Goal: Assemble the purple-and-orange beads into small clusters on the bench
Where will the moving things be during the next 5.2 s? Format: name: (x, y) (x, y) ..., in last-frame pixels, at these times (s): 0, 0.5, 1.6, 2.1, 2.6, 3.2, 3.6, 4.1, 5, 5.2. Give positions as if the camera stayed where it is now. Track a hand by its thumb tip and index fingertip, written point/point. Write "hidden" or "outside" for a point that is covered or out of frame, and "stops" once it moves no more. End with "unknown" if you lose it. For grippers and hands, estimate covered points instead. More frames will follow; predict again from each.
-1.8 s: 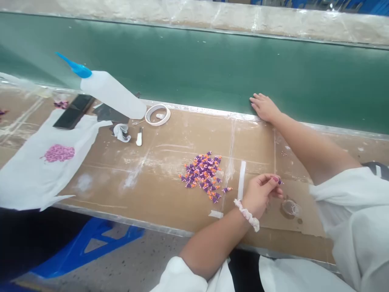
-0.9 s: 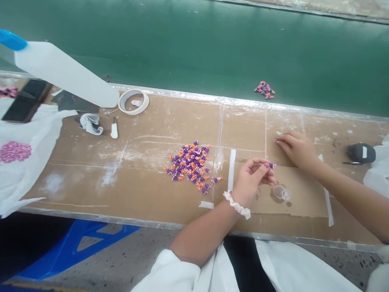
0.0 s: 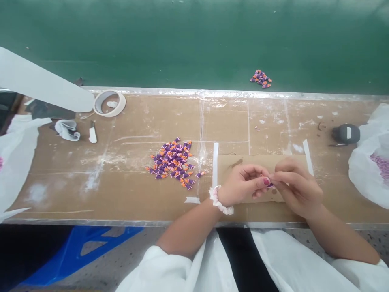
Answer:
purple-and-orange bead piece: (270, 184) (271, 184) (260, 163) (265, 167) (270, 178) (268, 180) (266, 180) (246, 151) hidden hidden
left hand: (274, 178)/(269, 181) (273, 182)/(274, 185) (261, 163)/(260, 164) (265, 167)/(264, 169) (274, 176)/(269, 182) (274, 179)/(266, 181) (274, 179)/(264, 181) (247, 149)/(246, 152) (230, 141)/(227, 137) (233, 142)/(230, 140)
right hand: (275, 179)/(272, 184) (273, 183)/(273, 186) (274, 185)/(276, 190) (281, 178)/(284, 184) (278, 180)/(280, 185) (275, 183)/(277, 189) (272, 184)/(274, 190) (285, 171)/(285, 172) (261, 131)/(259, 134) (261, 131)/(261, 134)

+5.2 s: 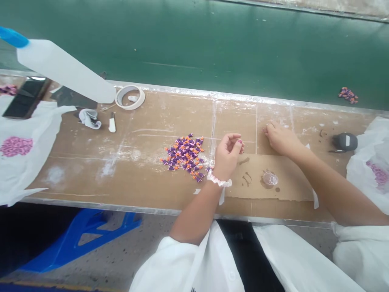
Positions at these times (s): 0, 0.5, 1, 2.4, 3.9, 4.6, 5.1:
purple-and-orange bead piece: (209, 168) (209, 168) (209, 168) (209, 168) (277, 159) (281, 173) (280, 174)
left hand: (244, 140)/(240, 138) (257, 154)/(257, 152) (258, 154)/(257, 153) (275, 174)/(276, 178) (282, 166)/(277, 164) (285, 170)/(280, 176) (285, 170)/(275, 177)
right hand: (267, 134)/(266, 136) (274, 136)/(273, 137) (272, 136)/(273, 139) (277, 175)/(279, 177) (294, 172)/(297, 174) (287, 175)/(290, 184) (286, 176)/(286, 183)

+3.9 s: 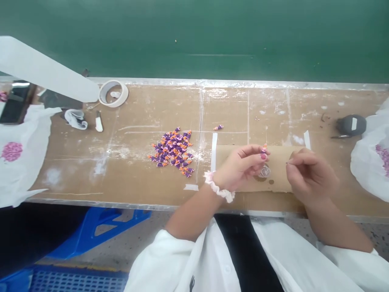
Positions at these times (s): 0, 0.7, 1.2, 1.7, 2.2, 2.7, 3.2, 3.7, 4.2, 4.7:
purple-and-orange bead piece: (265, 151) (270, 166) (269, 167) (266, 167) (265, 166) (266, 167) (265, 165) (218, 122) (215, 117) (215, 117)
left hand: (269, 159)/(266, 157) (273, 163)/(269, 169) (272, 163)/(263, 171) (273, 164)/(260, 170) (275, 168)/(259, 171) (270, 164)/(262, 170) (271, 167)/(268, 167) (219, 125)/(211, 117) (188, 137)/(187, 137) (187, 130)/(192, 133)
right hand: (285, 165)/(287, 167) (277, 169)/(280, 178) (276, 170)/(276, 177) (275, 171)/(275, 179) (274, 172)/(274, 182) (272, 171)/(271, 179) (270, 174)/(271, 171) (276, 165)/(278, 169) (278, 164)/(285, 170) (265, 133)/(262, 130)

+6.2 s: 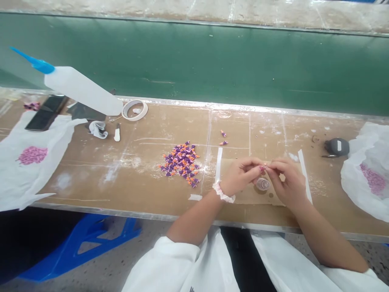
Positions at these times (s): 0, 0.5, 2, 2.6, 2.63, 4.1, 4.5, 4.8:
purple-and-orange bead piece: hidden hidden (259, 164) (259, 164) (259, 164) (230, 139) (230, 136) (230, 136)
left hand: (267, 167)/(265, 171) (265, 172)/(270, 176) (262, 163)/(260, 165) (261, 162)/(260, 168) (261, 162)/(260, 168) (232, 141)/(231, 137) (211, 157)/(208, 164) (205, 165)/(196, 172)
right hand: (269, 170)/(267, 169) (269, 172)/(270, 177) (266, 167)/(265, 172) (263, 168)/(263, 171) (263, 168)/(263, 171) (272, 166)/(273, 167) (277, 166)/(277, 168) (276, 164)/(276, 167)

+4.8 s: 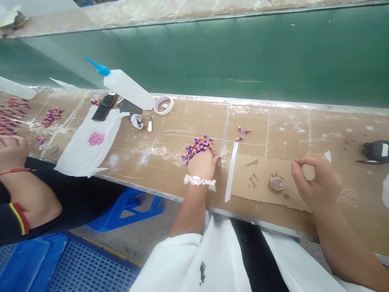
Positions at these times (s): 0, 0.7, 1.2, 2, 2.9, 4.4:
purple-and-orange bead piece: hidden hidden hidden hidden (277, 173) (262, 153)
left hand: (220, 158)/(211, 163) (259, 142)/(255, 146) (259, 146)/(256, 151) (281, 169)/(278, 172) (278, 176)/(277, 179) (269, 155)/(265, 159)
right hand: (295, 163)/(294, 166) (284, 141)/(279, 139) (276, 139)/(273, 140) (283, 169)/(281, 169) (283, 179)/(284, 182) (284, 186)/(286, 192)

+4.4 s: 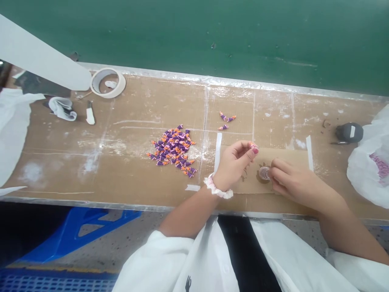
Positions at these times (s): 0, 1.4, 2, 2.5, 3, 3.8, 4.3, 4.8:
purple-and-orange bead piece: (254, 147) (264, 162) (264, 160) (229, 122) (232, 118) stops
left hand: (261, 148)/(254, 151) (270, 164)/(261, 167) (270, 160)/(261, 163) (229, 127)/(224, 112) (238, 135)/(239, 131) (273, 162)/(268, 166) (274, 165)/(271, 169) (274, 168)/(271, 174)
right hand: (274, 177)/(276, 183) (269, 167)/(273, 172) (272, 165)/(273, 169) (267, 125)/(264, 125) (264, 121)/(264, 125) (274, 163)/(271, 164) (274, 168)/(275, 170) (274, 170)/(273, 171)

